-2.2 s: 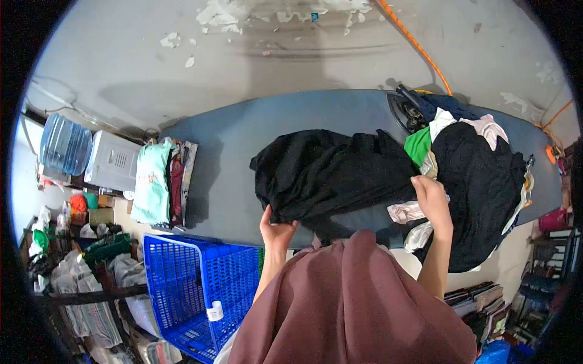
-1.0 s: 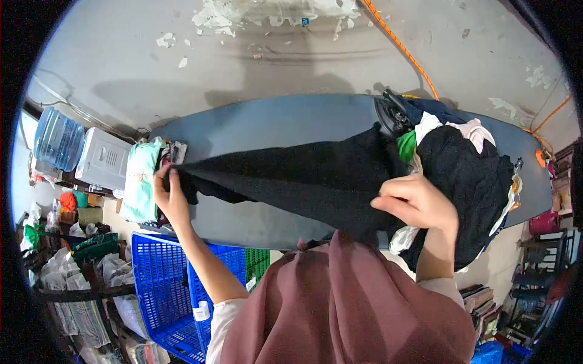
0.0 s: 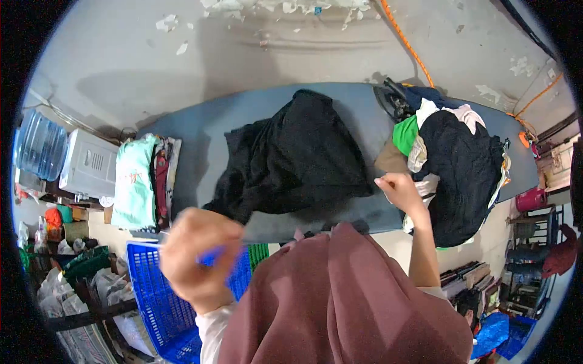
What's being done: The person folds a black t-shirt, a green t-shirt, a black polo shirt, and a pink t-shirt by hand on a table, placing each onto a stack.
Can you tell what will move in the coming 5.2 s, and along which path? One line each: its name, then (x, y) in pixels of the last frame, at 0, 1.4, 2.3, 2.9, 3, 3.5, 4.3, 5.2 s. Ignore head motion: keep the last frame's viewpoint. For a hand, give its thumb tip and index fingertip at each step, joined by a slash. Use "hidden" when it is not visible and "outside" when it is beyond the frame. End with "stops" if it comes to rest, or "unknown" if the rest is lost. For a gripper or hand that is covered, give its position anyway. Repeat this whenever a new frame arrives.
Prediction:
black polo shirt with buttons: (296, 159) (284, 169) (233, 180) (175, 138) (200, 163) (284, 183) (292, 179) (296, 176)
left hand: (240, 241)/(235, 229) (227, 210)/(219, 209) (96, 223)/(103, 206) (69, 207)/(76, 194) (102, 230)/(107, 224) (224, 233)/(221, 232) (216, 225)/(207, 229) (222, 178)/(220, 178)
right hand: (379, 182)/(384, 186) (342, 138)/(340, 134) (475, 80)/(477, 71) (498, 48)/(502, 40) (484, 101)/(489, 94) (415, 195)/(415, 191) (408, 175)/(413, 181) (377, 162)/(378, 159)

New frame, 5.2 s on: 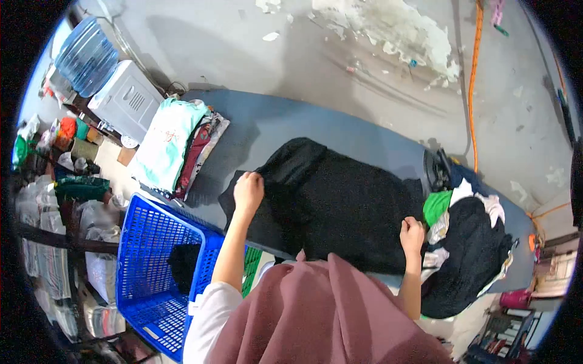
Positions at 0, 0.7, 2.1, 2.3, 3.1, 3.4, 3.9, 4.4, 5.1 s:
black polo shirt with buttons: (328, 205) (326, 194) (319, 216) (320, 216) (277, 223) (277, 211) (277, 214) (218, 272) (134, 152)
left hand: (261, 179)/(258, 178) (267, 142)/(265, 145) (248, 162)/(235, 154) (283, 188)/(269, 171) (241, 190)/(256, 188) (233, 197)/(244, 198) (253, 212)/(235, 200) (222, 252)/(247, 231) (137, 155)/(156, 139)
right hand: (405, 222)/(406, 220) (402, 172)/(407, 173) (399, 240)/(412, 236) (400, 240)/(422, 246) (340, 203)/(347, 199) (332, 207)/(341, 205) (323, 218)/(329, 213) (243, 303)/(233, 285) (162, 124)/(161, 111)

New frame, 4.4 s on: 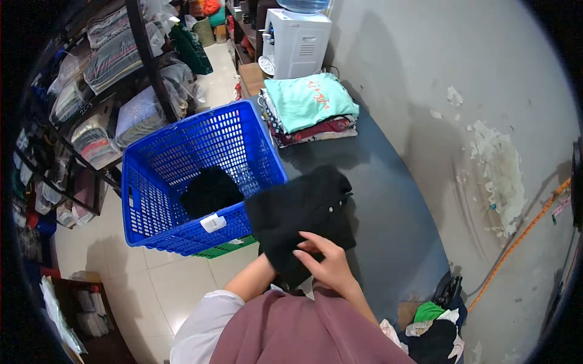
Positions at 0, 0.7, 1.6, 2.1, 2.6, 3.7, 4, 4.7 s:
black polo shirt with buttons: (301, 217) (329, 95) (307, 89) (327, 104) stops
black t-shirt with red logo: (435, 344) (435, 344) (435, 344) (435, 344) (435, 344) (414, 363) outside (413, 289)
left hand: (294, 208)/(322, 213) (296, 83)/(318, 92) (281, 83)/(267, 67) (314, 105)/(308, 87) (368, 259)/(376, 244) (374, 278)/(386, 271) (381, 278)/(395, 263) (411, 265)/(418, 265)
right hand: (299, 256)/(304, 236) (369, 96)/(370, 88) (356, 129)/(364, 130) (376, 276)/(388, 276) (411, 316)/(425, 320) outside outside (397, 318)/(407, 307)

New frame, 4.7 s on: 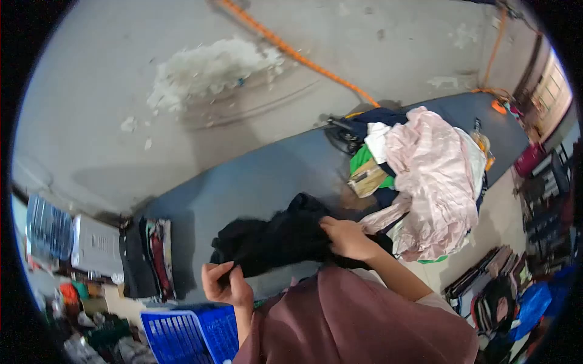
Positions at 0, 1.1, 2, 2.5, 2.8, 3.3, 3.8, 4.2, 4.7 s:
black t-shirt with red logo: (287, 238) (255, 223) (178, 240) (162, 205) (141, 237) (252, 242) (213, 211) (170, 207) (245, 245)
left hand: (235, 266)/(229, 266) (235, 274)/(236, 274) (102, 256)/(105, 252) (70, 203)/(61, 195) (79, 259)/(73, 247) (216, 330)/(212, 316) (129, 220)/(124, 212) (104, 261)/(96, 251) (207, 325)/(204, 321)
right hand: (333, 243)/(323, 229) (339, 196)/(348, 197) (377, 75)/(363, 75) (335, 9)/(323, 10) (365, 81)/(359, 63) (388, 252)/(383, 247) (348, 96)/(350, 89) (381, 133)/(381, 108) (383, 260)/(384, 255)

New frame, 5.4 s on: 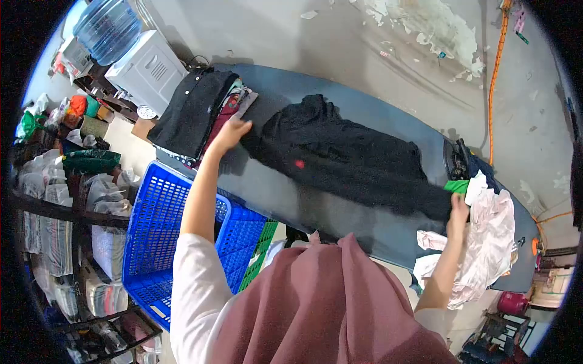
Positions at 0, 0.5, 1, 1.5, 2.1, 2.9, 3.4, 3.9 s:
black t-shirt with red logo: (339, 159) (358, 123) (366, 177) (365, 175) (371, 181) (350, 174) (351, 163) (341, 187)
left hand: (251, 124)/(246, 131) (265, 90)/(248, 99) (266, 166)/(262, 165) (268, 169)/(259, 168) (232, 174)/(229, 173) (319, 108)/(309, 103) (317, 94)/(315, 95) (274, 139)/(269, 141)
right hand: (457, 193)/(454, 192) (492, 169)/(492, 167) (446, 221)/(444, 224) (447, 218)/(445, 218) (447, 221)/(448, 220) (430, 166)/(429, 160) (456, 158)/(448, 155) (441, 198)/(445, 193)

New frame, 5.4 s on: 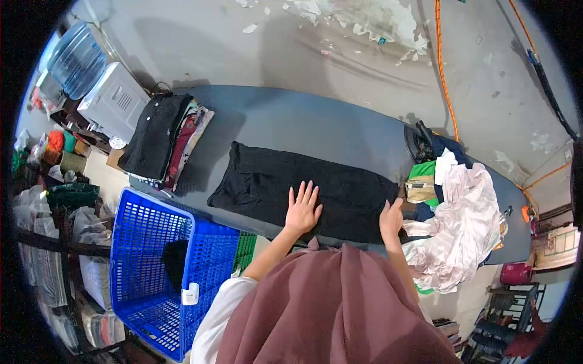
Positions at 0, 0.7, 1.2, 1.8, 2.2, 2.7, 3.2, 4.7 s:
black t-shirt with red logo: (305, 189) (260, 182) (265, 182) (265, 180) (266, 176) (265, 179) (251, 178) (143, 135)
left hand: (321, 205)/(316, 186) (284, 223)/(286, 225) (236, 197)/(220, 196) (242, 152)/(236, 157) (239, 137)/(236, 131) (219, 182)/(208, 170) (220, 176)/(220, 179) (119, 154)/(122, 153)
right hand: (387, 202)/(394, 205) (270, 143)/(280, 130) (309, 160)/(314, 158) (294, 177)/(304, 162) (294, 177)/(307, 160) (305, 184)/(322, 180) (252, 161)/(263, 150) (157, 137)/(161, 137)

